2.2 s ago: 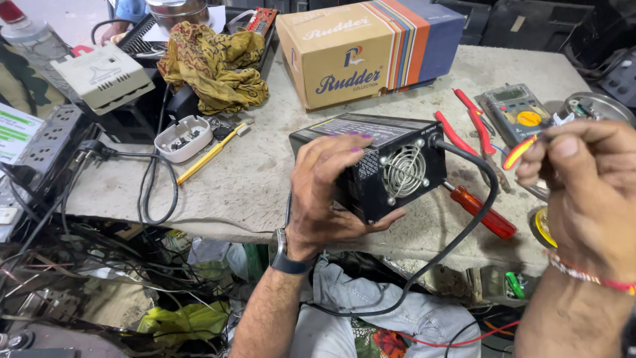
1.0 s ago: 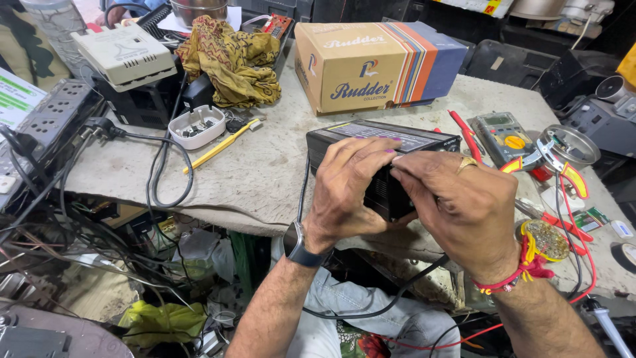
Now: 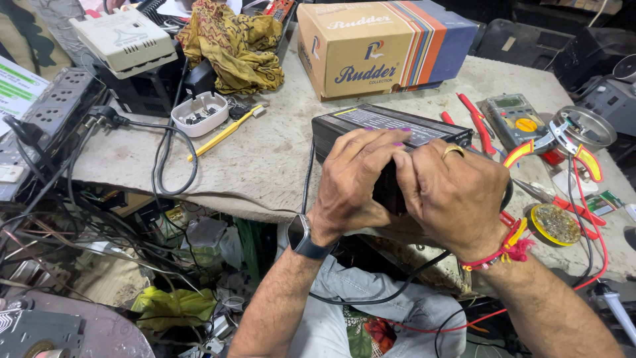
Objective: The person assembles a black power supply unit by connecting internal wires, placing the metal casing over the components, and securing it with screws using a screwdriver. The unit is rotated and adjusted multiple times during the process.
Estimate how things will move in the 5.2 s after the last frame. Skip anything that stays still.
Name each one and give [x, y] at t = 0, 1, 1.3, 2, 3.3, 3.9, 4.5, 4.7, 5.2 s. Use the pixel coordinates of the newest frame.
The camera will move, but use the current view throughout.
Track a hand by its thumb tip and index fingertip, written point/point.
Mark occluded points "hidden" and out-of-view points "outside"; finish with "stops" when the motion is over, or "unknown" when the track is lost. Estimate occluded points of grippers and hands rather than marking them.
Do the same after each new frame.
red-handled screwdriver: [507, 219] [507, 219] [507, 219] [479, 176] [471, 305] [482, 313] [487, 304] [482, 301] [482, 317]
left hand: [409, 191]/[399, 144] [409, 192]/[394, 150] [409, 195]/[417, 164] [413, 236]/[423, 172] [416, 231]/[410, 181] [399, 250]/[371, 220] [434, 259]/[435, 244] [435, 258]/[437, 249] [427, 266]/[431, 266]
right hand: [396, 156]/[419, 170] [399, 176]/[424, 187] [406, 197]/[424, 211] [480, 190]/[500, 190] [479, 338]/[492, 310] [505, 338]/[511, 322] [505, 344]/[519, 324] [497, 348]/[520, 323] [494, 351]/[514, 334]

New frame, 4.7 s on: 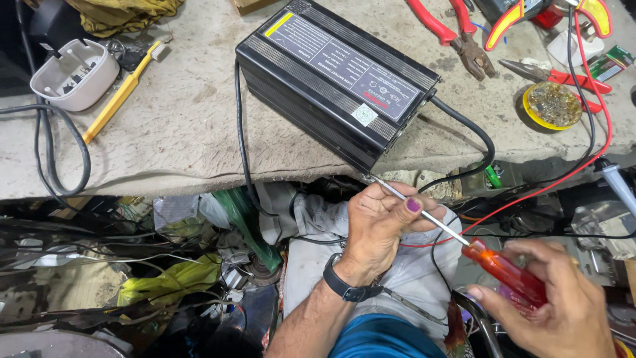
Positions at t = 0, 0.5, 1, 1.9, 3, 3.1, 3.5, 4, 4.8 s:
black power supply unit: [334, 82] [334, 82] [345, 88] [337, 77] [334, 77] [334, 77] [334, 77] [334, 77] [353, 82]
red-handled screwdriver: [470, 247] [470, 249] [473, 253] [499, 245] [505, 242] [514, 241] [523, 235] [517, 239] [522, 245]
left hand: [413, 200]/[415, 187] [405, 214]/[409, 210] [303, 47]/[229, 20] [393, 162]/[379, 119] [426, 197]/[417, 165] [433, 199]/[442, 160] [449, 181]/[449, 172] [441, 182]/[452, 170] [331, 51]/[286, 16]
right hand: [488, 279]/[510, 247] [484, 276]/[504, 254] [481, 275]/[494, 249] [508, 265]/[525, 229] [538, 250]/[513, 236] [561, 250]/[523, 236] [548, 272]/[566, 248] [533, 260]/[540, 237] [520, 280]/[537, 245]

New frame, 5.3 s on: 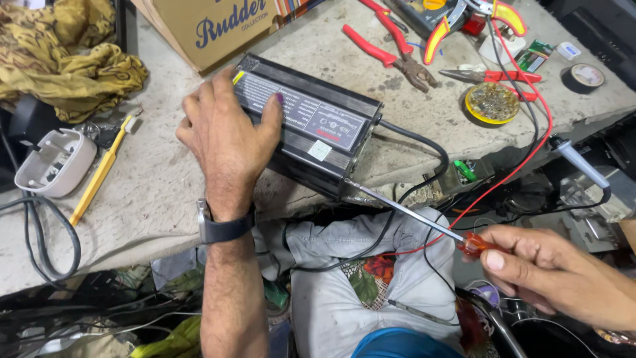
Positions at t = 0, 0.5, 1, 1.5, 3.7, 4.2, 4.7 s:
black power supply unit: [298, 124] [280, 115] [276, 117] [274, 115] hidden [269, 120] [275, 115]
red-handled screwdriver: [464, 241] [483, 198] [477, 186] [479, 176] hidden [478, 151] [468, 147]
left hand: [278, 103]/[228, 67] [384, 141]/[365, 100] [390, 144]/[359, 112] [388, 139]/[361, 109] unknown
right hand: [493, 253]/[479, 252] [495, 219]/[511, 185] [486, 209]/[502, 178] [493, 198]/[508, 177] unknown

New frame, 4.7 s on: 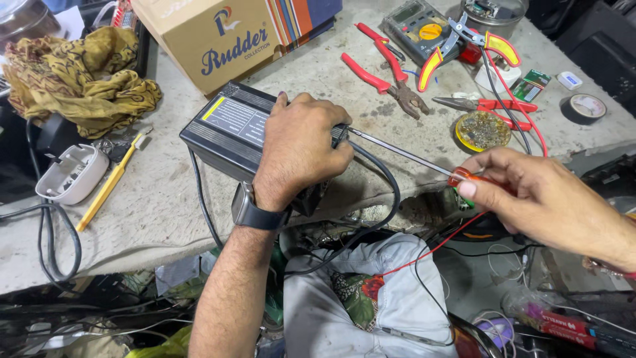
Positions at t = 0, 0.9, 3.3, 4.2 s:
black power supply unit: [256, 139] [258, 142] hidden [273, 150]
red-handled screwdriver: [454, 176] [454, 199] [506, 188] [451, 211]
left hand: [342, 146]/[345, 123] [341, 148]/[341, 128] [339, 177]/[345, 162] [348, 139]/[353, 133]
right hand: [460, 193]/[467, 178] [466, 217]/[466, 190] [470, 223]/[474, 217] [457, 224]/[461, 200]

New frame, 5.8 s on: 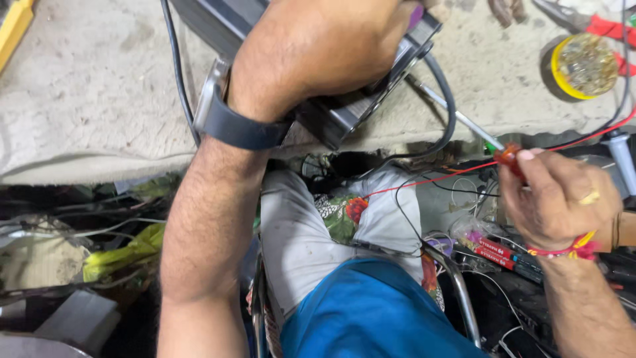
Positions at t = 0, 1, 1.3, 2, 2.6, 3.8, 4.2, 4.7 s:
black power supply unit: [298, 45] outside outside [291, 1] outside [294, 4] [321, 10] [317, 79]
red-handled screwdriver: [503, 152] [491, 161] [493, 157] [484, 175] [484, 166] [477, 167] [557, 115] [474, 54]
left hand: [408, 15]/[405, 14] [396, 18]/[418, 6] [397, 21]/[419, 4] [400, 24]/[418, 11] [396, 26]/[412, 19] [414, 37]/[420, 23] [357, 140]/outside [357, 177]/outside
right hand: [511, 160]/[524, 155] [505, 170]/[516, 155] [519, 167]/[513, 151] [507, 173]/[487, 199] [514, 179]/[498, 169] [500, 164]/[489, 180] [580, 141]/[584, 117] [472, 140]/[506, 102]

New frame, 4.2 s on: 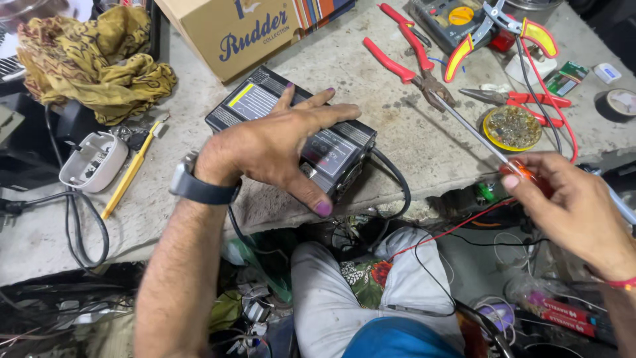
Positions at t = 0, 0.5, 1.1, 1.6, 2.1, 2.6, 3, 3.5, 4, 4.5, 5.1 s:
black power supply unit: [290, 134] [294, 171] [291, 189] [304, 179] [211, 218] [180, 162] [184, 165] [200, 168] [193, 156] stops
red-handled screwdriver: [510, 165] [428, 131] stops
left hand: [326, 205]/[356, 110] [330, 231]/[318, 117] [257, 193]/[225, 163] [319, 271]/[285, 251] [267, 252]/[221, 259] [262, 205]/[199, 194] [244, 238]/[190, 188] [279, 197]/[246, 138] [267, 160]/[267, 122] stops
right hand: [507, 184]/[511, 165] [405, 195]/[416, 167] [342, 215]/[360, 164] [320, 113]/[312, 117] [217, 151]/[218, 148] [253, 108]/[258, 106] [317, 108]/[322, 105] [305, 111]/[298, 103] [288, 137]/[281, 128] [285, 138]/[281, 129] [275, 134]/[281, 130]

